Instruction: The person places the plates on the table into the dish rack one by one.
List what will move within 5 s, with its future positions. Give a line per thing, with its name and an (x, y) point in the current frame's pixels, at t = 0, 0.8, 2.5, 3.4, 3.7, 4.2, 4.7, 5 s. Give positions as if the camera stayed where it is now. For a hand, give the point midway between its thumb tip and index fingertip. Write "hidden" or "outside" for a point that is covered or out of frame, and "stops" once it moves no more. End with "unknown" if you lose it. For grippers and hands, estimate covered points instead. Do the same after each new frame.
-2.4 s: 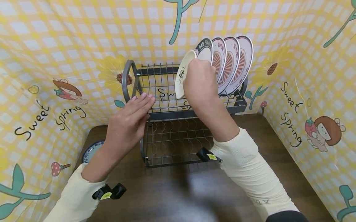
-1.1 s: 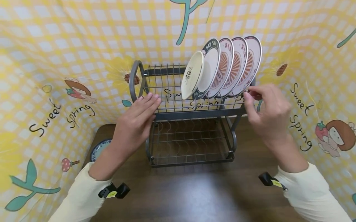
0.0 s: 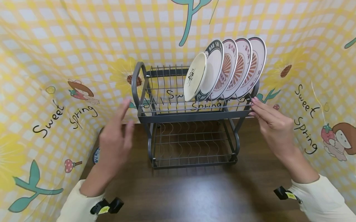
blue floral patterned plate: (97, 155) (110, 154) (109, 153) (121, 145) (129, 145) (147, 144) (163, 142) (173, 143)
left hand: (126, 111) (90, 162) (92, 163) (99, 147) (105, 145) (121, 142) (136, 140) (145, 139)

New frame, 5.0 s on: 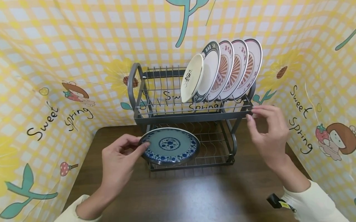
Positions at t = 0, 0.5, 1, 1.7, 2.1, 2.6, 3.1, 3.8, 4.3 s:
blue floral patterned plate: (170, 145) (182, 141) (188, 141) (198, 122) (206, 97) (198, 73) (187, 63) (177, 63) (175, 69)
left hand: (141, 142) (154, 138) (160, 137) (148, 110) (151, 110) stops
right hand: (243, 113) (201, 138) (203, 141) (220, 132) (226, 117) (213, 97) (195, 80) (176, 68) (173, 71)

